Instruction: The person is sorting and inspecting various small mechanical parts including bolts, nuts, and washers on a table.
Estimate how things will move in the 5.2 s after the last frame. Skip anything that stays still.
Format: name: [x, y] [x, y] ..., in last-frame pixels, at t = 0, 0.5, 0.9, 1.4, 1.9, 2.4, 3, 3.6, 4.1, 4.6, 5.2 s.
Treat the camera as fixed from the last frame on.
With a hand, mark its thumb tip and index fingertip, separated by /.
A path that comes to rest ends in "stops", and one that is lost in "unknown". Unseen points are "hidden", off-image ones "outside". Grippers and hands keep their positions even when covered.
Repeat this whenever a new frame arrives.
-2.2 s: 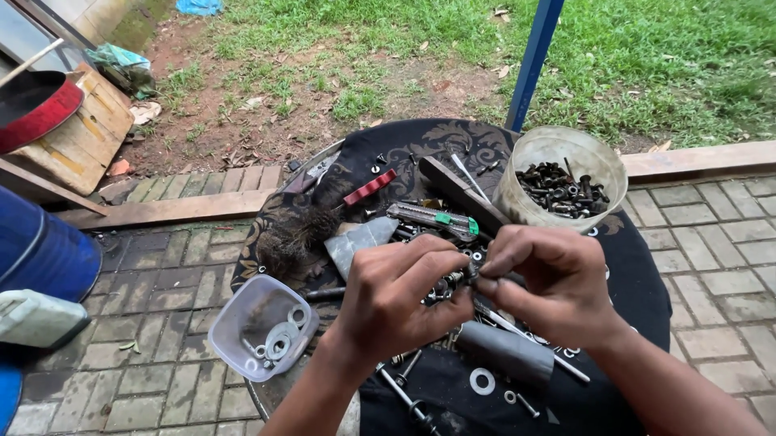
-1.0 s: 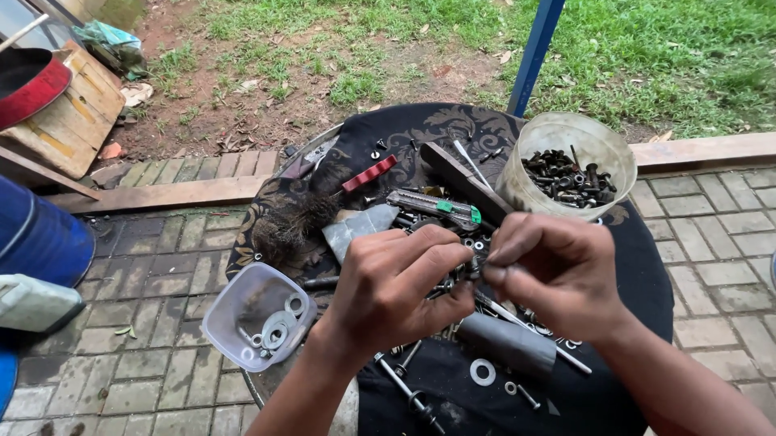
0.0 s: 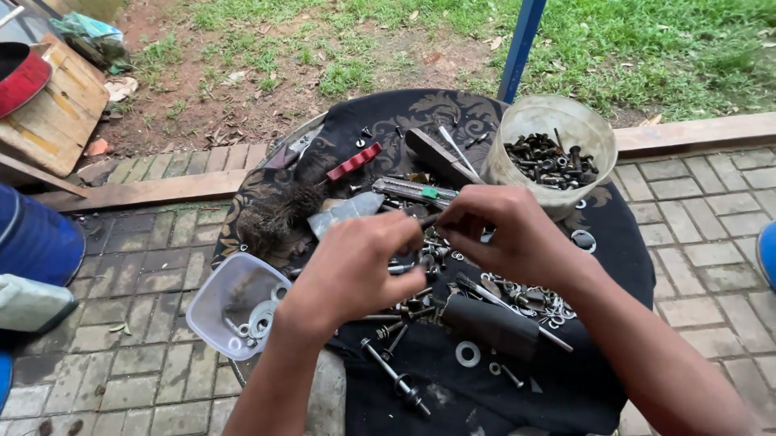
translucent round tub of bolts: [552, 155] [552, 155] [552, 155] [572, 143] [574, 140] [582, 142] [590, 144] [571, 147] [523, 159] stops
small dark scrap of sandpaper: [438, 226] hidden hidden hidden hidden hidden hidden hidden [477, 158] [443, 234] [416, 284]
small dark hex-head bolt: hidden hidden hidden hidden hidden hidden hidden [589, 132] [441, 225] [418, 251] [396, 281]
left hand: [420, 269]/[408, 254] [428, 283]/[414, 264] [513, 170]/[516, 149] [525, 181]/[527, 160] [514, 148]/[513, 153] [524, 154]/[523, 158] [531, 156]/[541, 165] [590, 131]/[585, 131] [437, 237]/[430, 210] [417, 263]/[409, 265] [398, 279]/[387, 279]
right hand: [446, 232]/[448, 226] [459, 256]/[449, 260] [593, 128]/[588, 124] [604, 195]/[601, 193] [608, 183]/[603, 188] [607, 183]/[604, 187] [612, 181]/[607, 185] [600, 178]/[598, 176] [477, 162]/[477, 131] [444, 244]/[450, 239] [419, 289]/[430, 284]

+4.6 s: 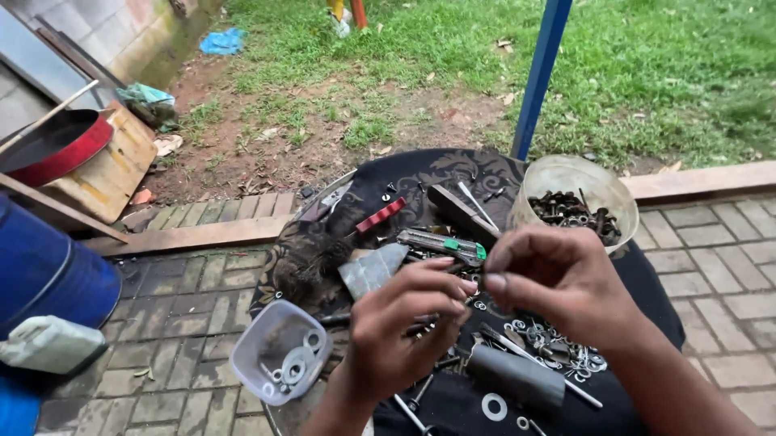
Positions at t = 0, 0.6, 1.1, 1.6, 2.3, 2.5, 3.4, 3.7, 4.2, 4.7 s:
small dark scrap of sandpaper: [484, 276] [463, 332] [474, 338] [483, 325] [489, 334] [489, 333] [484, 324] [477, 324] [477, 324] [475, 341]
small dark hex-head bolt: [467, 299] [452, 335] [466, 341] [474, 336] hidden hidden hidden hidden hidden [465, 356]
left hand: [466, 312]/[458, 314] [452, 332]/[443, 333] [466, 339]/[463, 339] [472, 342]/[471, 335] [469, 343]/[477, 333] [469, 340]/[480, 332] [465, 333]/[468, 330] [467, 332]/[463, 330] [472, 342]/[465, 344] [472, 354]/[457, 355]
right hand: [487, 287]/[491, 281] [466, 336]/[478, 333] [469, 343]/[487, 341] [482, 328]/[494, 324] [487, 338]/[499, 336] [482, 337]/[495, 338] [476, 328]/[494, 323] [464, 334]/[483, 332] [471, 335]/[487, 330] [477, 347]/[496, 339]

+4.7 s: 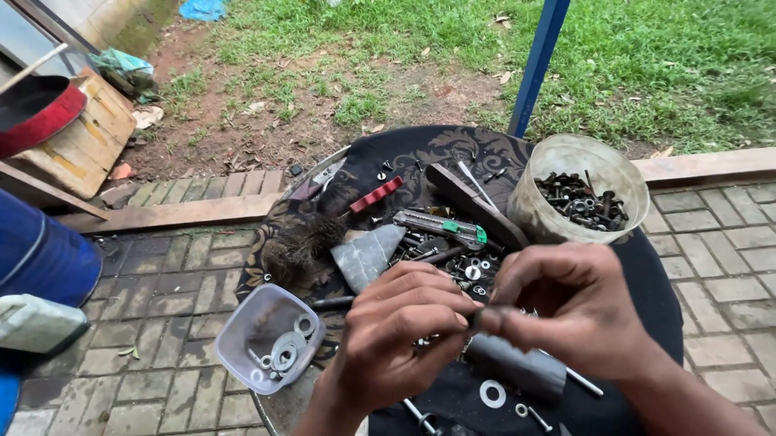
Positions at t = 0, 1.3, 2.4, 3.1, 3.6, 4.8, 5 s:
small dark scrap of sandpaper: [478, 316] [480, 325] [481, 310] [488, 316] [496, 314] [486, 313] [483, 313]
left hand: [474, 324]/[460, 323] [475, 320]/[455, 327] [471, 321]/[459, 327] [465, 320]/[459, 328] [460, 319]/[454, 335] [459, 322]/[461, 329] [455, 315]/[460, 328]
right hand: [480, 321]/[497, 315] [471, 333]/[500, 330] [482, 311]/[503, 309] [479, 325]/[510, 324] [496, 319]/[524, 314] [485, 317]/[507, 315] [483, 316]/[508, 315]

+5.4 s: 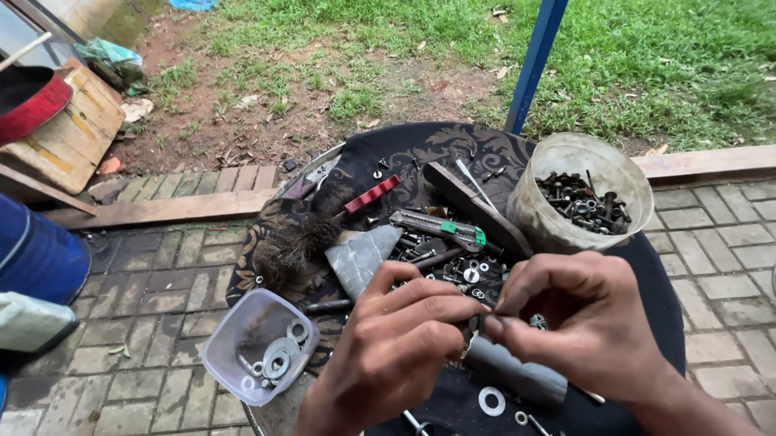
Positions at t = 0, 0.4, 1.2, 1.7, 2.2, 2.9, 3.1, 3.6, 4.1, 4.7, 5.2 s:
small dark scrap of sandpaper: [484, 321] [482, 322] [481, 324] [480, 317] [478, 324] [476, 320] [474, 315] [474, 274] [476, 303] [477, 310] [477, 312]
small dark hex-head bolt: [474, 323] [472, 324] [472, 324] [470, 321] [461, 325] [465, 321] [465, 317] [467, 315] [465, 306] [472, 319] [473, 318]
left hand: [455, 330]/[457, 349] [454, 328]/[454, 346] [448, 327]/[445, 353] [450, 331]/[446, 353] [462, 330]/[440, 352] [462, 330]/[452, 343] [467, 327]/[461, 334] [472, 321]/[470, 305] [472, 333]/[458, 299] [480, 337]/[478, 314] [472, 336]/[470, 314]
right hand: [480, 331]/[507, 331] [481, 329]/[502, 324] [477, 332]/[500, 331] [477, 330]/[501, 325] [475, 330]/[499, 326] [477, 324]/[507, 318] [472, 320]/[503, 320] [479, 284]/[479, 275] [484, 312]/[486, 312] [485, 315]/[491, 312] [482, 321]/[480, 311]

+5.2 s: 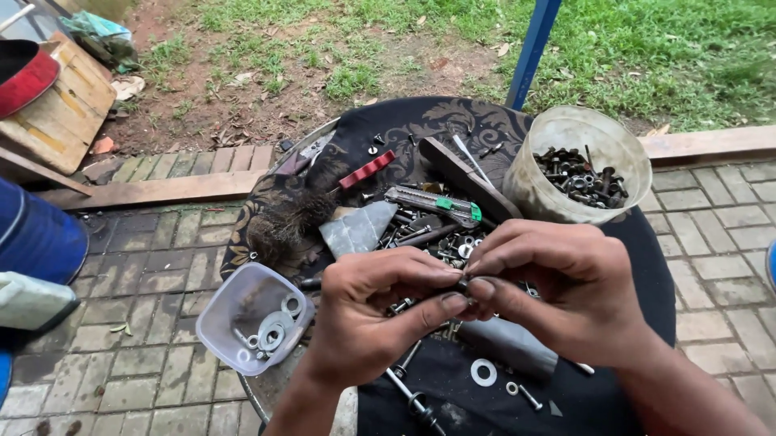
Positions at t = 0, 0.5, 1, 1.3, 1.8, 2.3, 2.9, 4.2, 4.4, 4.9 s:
small dark scrap of sandpaper: [467, 280] [467, 274] [471, 255] [467, 268] [464, 267] [465, 267] [462, 268] [460, 271] stops
small dark hex-head bolt: [462, 286] [460, 276] [449, 267] [447, 267] [453, 269] [455, 273] [454, 274] [450, 273] stops
left hand: [461, 303]/[460, 282] [470, 295]/[457, 277] [443, 287]/[441, 262] [442, 285]/[440, 261] [446, 287]/[450, 265] [449, 286]/[453, 266] [454, 287]/[456, 268] [442, 274]/[447, 270] [437, 275]/[442, 272] [445, 278]/[447, 269]
right hand: [471, 288]/[469, 278] [467, 283]/[473, 276] [473, 262]/[481, 263] [478, 280]/[472, 261] [471, 278]/[478, 271] [466, 275]/[479, 268] [462, 273]/[472, 267] [460, 282]/[461, 264] [460, 281]/[456, 269] [457, 276]/[461, 274]

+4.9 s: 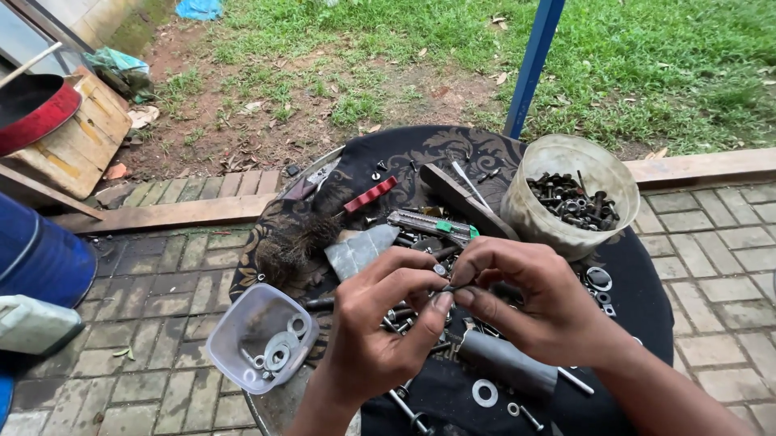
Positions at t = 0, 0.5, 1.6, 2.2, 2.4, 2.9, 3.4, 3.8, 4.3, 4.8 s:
small dark scrap of sandpaper: [453, 288] [458, 291] [461, 280] [465, 297] [463, 303] [457, 302] [458, 312] [457, 304] [454, 312] [455, 320]
small dark hex-head bolt: [445, 291] [445, 288] [450, 285] [456, 301] [456, 303] [451, 304] [445, 317] [448, 306] [439, 319] [443, 324]
left hand: [443, 296]/[445, 288] [439, 290]/[441, 292] [449, 292]/[446, 284] [453, 309]/[449, 295] [452, 304]/[444, 299] [448, 305]/[446, 304] [438, 325]/[442, 310] [439, 315]/[442, 307] [437, 325]/[435, 316] [438, 331]/[437, 326]
right hand: [455, 295]/[459, 293] [449, 304]/[457, 289] [468, 293]/[455, 276] [475, 304]/[475, 294] [471, 307]/[476, 300] [459, 300]/[465, 306] [475, 309]/[462, 316] [458, 309]/[464, 305] [461, 312]/[461, 309] [466, 316]/[455, 319]

